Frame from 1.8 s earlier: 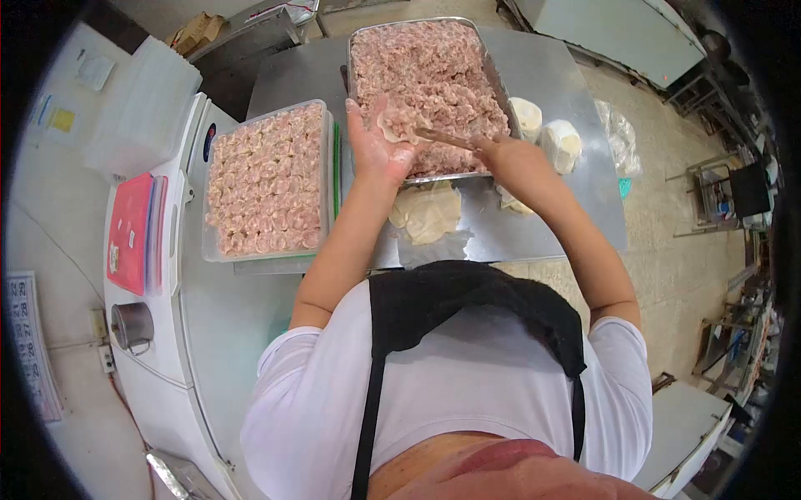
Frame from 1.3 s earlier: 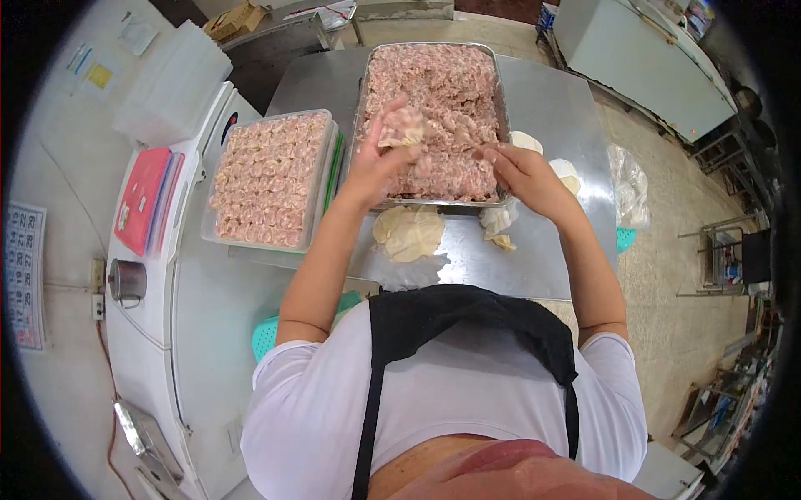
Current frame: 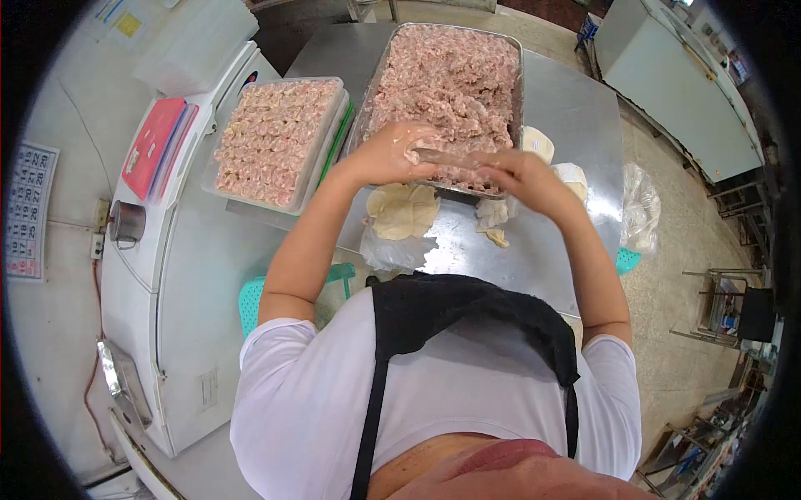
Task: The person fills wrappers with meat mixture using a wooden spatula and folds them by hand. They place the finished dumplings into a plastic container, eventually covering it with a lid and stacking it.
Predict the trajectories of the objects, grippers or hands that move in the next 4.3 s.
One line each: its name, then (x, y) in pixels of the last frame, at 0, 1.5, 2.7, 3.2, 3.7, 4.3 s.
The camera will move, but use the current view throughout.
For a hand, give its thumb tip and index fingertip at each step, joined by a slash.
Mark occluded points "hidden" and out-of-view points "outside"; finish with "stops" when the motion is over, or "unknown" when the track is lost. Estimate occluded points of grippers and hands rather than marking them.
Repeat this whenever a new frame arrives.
wooden spatula: (458, 161) (373, 206) (506, 173) (505, 193) (514, 180) (498, 196)
round dumpling wrapper: (419, 152) (213, 164) hidden hidden hidden hidden
bunch of loose dumpling wrappers: (403, 210) (403, 210) (403, 210) (415, 210) (419, 210) (422, 207)
left hand: (436, 170)/(439, 135) (214, 171)/(207, 145) (394, 213)/(394, 205) (407, 210)/(403, 205) (417, 174)/(424, 185) (426, 177)/(434, 187)
right hand: (485, 170)/(479, 159) (373, 226)/(384, 217) (501, 174)/(507, 175) (488, 190)/(491, 194) (493, 184)/(501, 185) (476, 188)/(486, 194)

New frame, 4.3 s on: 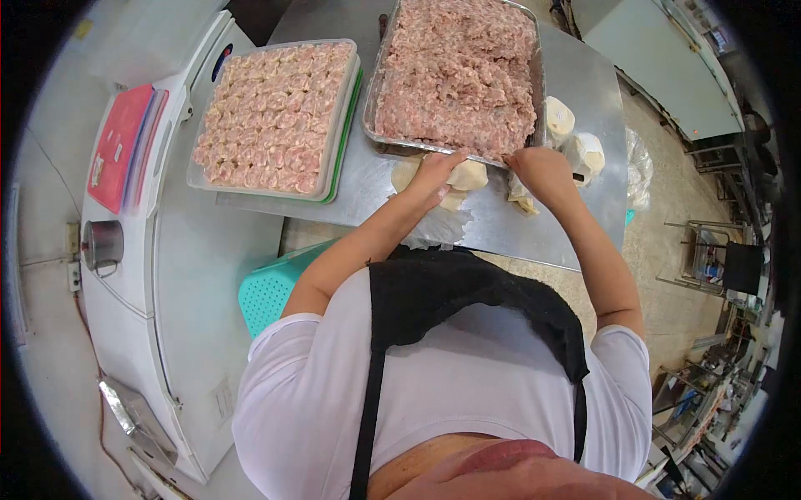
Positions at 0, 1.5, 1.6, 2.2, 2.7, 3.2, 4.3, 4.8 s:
wooden spatula: (541, 167) (416, 113) (436, 127) (451, 140) (449, 100) (442, 104) (443, 92) (438, 122)
round dumpling wrapper: hidden hidden hidden (399, 177) (413, 179) (391, 141) (324, 91) (352, 138)
bunch of loose dumpling wrappers: (458, 179) (436, 188) stops
left hand: (463, 148)/(469, 157) (418, 169)/(419, 163) (418, 175)/(416, 167) (379, 154)/(394, 149) (405, 173)/(408, 174) (373, 125)/(386, 115) (285, 86)/(309, 61) (318, 121)/(338, 111)
right hand: (518, 160)/(527, 165) (402, 128)/(405, 126) (416, 136)/(419, 134) (430, 134)/(439, 135) (419, 103)/(424, 100) (451, 110)/(455, 120) (445, 92)/(461, 98) (439, 116)/(450, 133)

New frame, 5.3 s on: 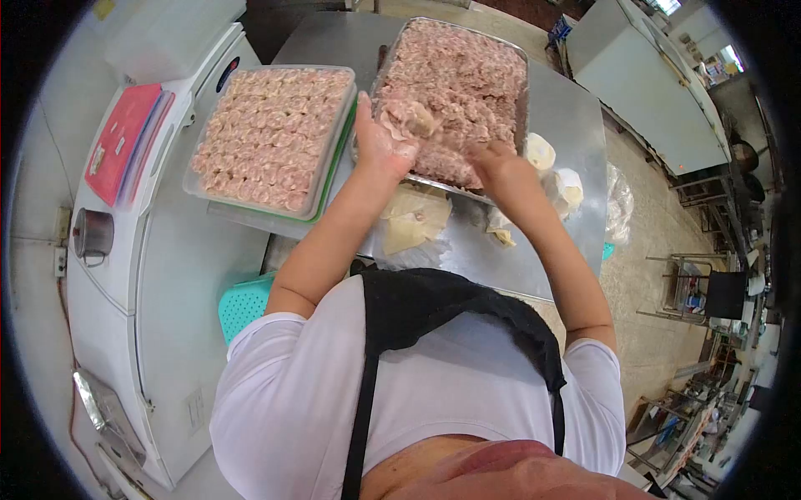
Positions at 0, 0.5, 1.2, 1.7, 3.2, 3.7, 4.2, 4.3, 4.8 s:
wooden spatula: (456, 142) (517, 126) (480, 152) (504, 158) (281, 199) (415, 219) (425, 209) (429, 208) (431, 216)
round dumpling wrapper: (403, 121) (453, 116) (435, 140) (475, 146) (248, 189) (166, 179) (188, 173) (195, 167) (194, 171)
left hand: (360, 93)/(403, 88) (467, 116)/(463, 93) (457, 146)/(438, 125) (485, 163)/(492, 135) (268, 211)/(270, 180) (168, 189)/(168, 161) (187, 180)/(178, 148) (193, 174)/(186, 141) (196, 183)/(192, 158)
right hand: (476, 157)/(475, 143) (539, 143)/(530, 134) (502, 162)/(495, 147) (530, 166)/(518, 156) (300, 218)/(303, 193) (414, 227)/(410, 216) (432, 223)/(423, 214) (438, 224)/(431, 216) (439, 234)/(433, 224)

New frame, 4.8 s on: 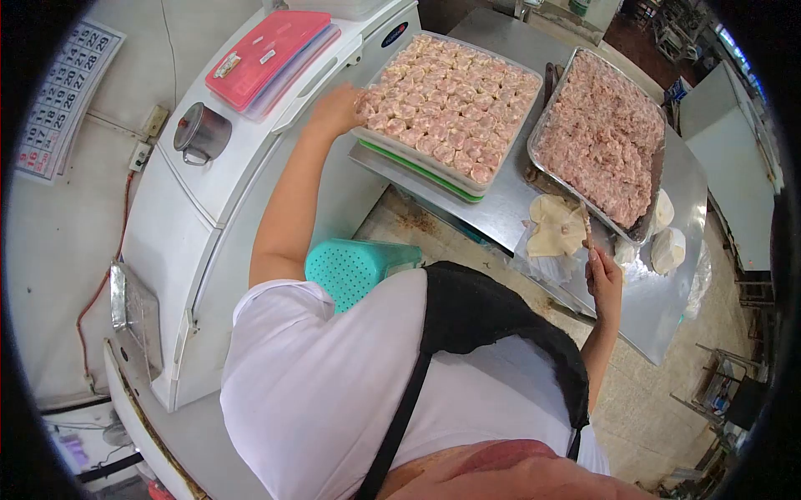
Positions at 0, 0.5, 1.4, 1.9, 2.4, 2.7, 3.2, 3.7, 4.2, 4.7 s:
wooden spatula: (588, 232) (565, 233) (614, 188) (617, 210) (642, 229) (649, 226) (630, 208) (629, 182) (633, 181) (613, 151)
left hand: (363, 118)/(365, 93) (346, 110)/(345, 95) (415, 98)/(418, 81) (575, 232)/(579, 225) (574, 230)/(580, 226) (636, 194)/(638, 188) (537, 223)/(535, 216) (617, 143)/(638, 164) (637, 178)/(640, 144) (267, 77)/(252, 72)
right hand: (593, 250)/(586, 240) (562, 249)/(557, 243) (616, 228)/(621, 214) (646, 239)/(646, 221) (672, 255)/(670, 241) (676, 249)/(674, 235) (663, 233)/(656, 224) (650, 202)/(651, 184) (645, 199)/(644, 183) (606, 149)/(615, 121)

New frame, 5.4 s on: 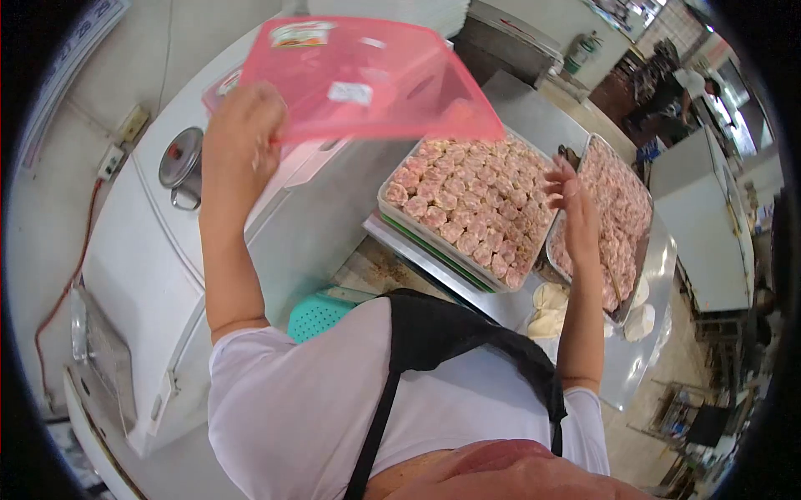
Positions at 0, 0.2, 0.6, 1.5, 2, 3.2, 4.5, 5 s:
red plastic lid: (363, 82) (483, 157) (485, 186) (473, 196) (471, 198) (486, 188) stops
empty clear plastic container: hidden hidden outside outside outside outside (506, 65) (481, 178)
left hand: (278, 124)/(277, 111) (391, 169)/(397, 160) (406, 198)/(443, 175) (488, 100)/(477, 102) (477, 102)/(468, 100) (435, 120)/(433, 91) (455, 117)/(451, 111) (410, 151)/(412, 121)
right hand: (570, 181)/(557, 159) (586, 172)/(571, 155) (553, 200)/(567, 189) (541, 156)/(554, 159) (535, 151)/(551, 154) (482, 252)/(498, 215) (539, 233)/(575, 206) (485, 275)/(495, 266)

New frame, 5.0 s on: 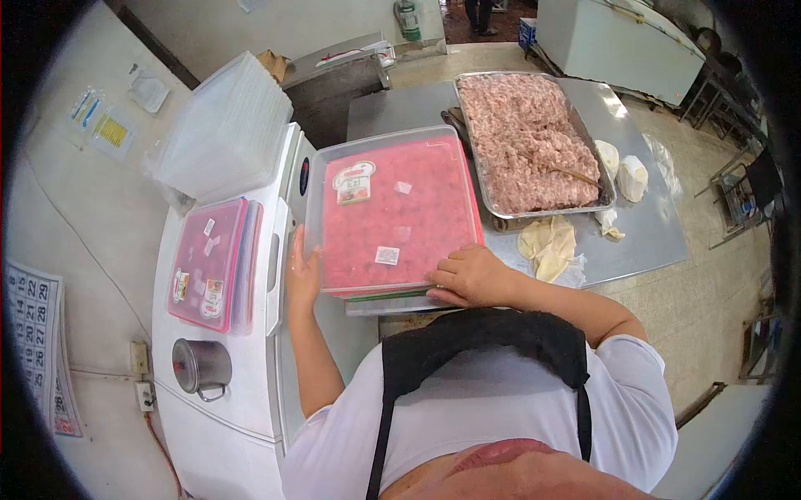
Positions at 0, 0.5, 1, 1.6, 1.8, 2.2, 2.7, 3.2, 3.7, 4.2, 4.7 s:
wooden spatula: (566, 172) (566, 172) (558, 167) (576, 153) (580, 153) (575, 167) stops
empty clear plastic container: (390, 209) (397, 206) (406, 202) stops
bunch of loose dumpling wrappers: (547, 246) (547, 246) (547, 246) (565, 236) (564, 236) (563, 234) (523, 239) (578, 237) (587, 241) (576, 247) (564, 247)
left hand: (316, 245)/(301, 223) (316, 253)/(309, 231) (567, 244)/(566, 234) (562, 230)/(549, 222) (569, 232)/(555, 212) (567, 236)/(551, 217) (530, 238)/(519, 228) (577, 255)/(565, 222) (539, 249)/(534, 237) (524, 241)/(519, 237) (531, 219)/(529, 218)
right hand: (437, 290)/(439, 276) (471, 278)/(462, 262) (574, 167)/(571, 160) (604, 155)/(599, 152) (603, 147)/(599, 144) (602, 237)/(596, 235) (587, 235)/(586, 229) (577, 243)/(566, 236) (587, 245)/(585, 240) (578, 254)/(575, 243) (571, 242)/(569, 227)

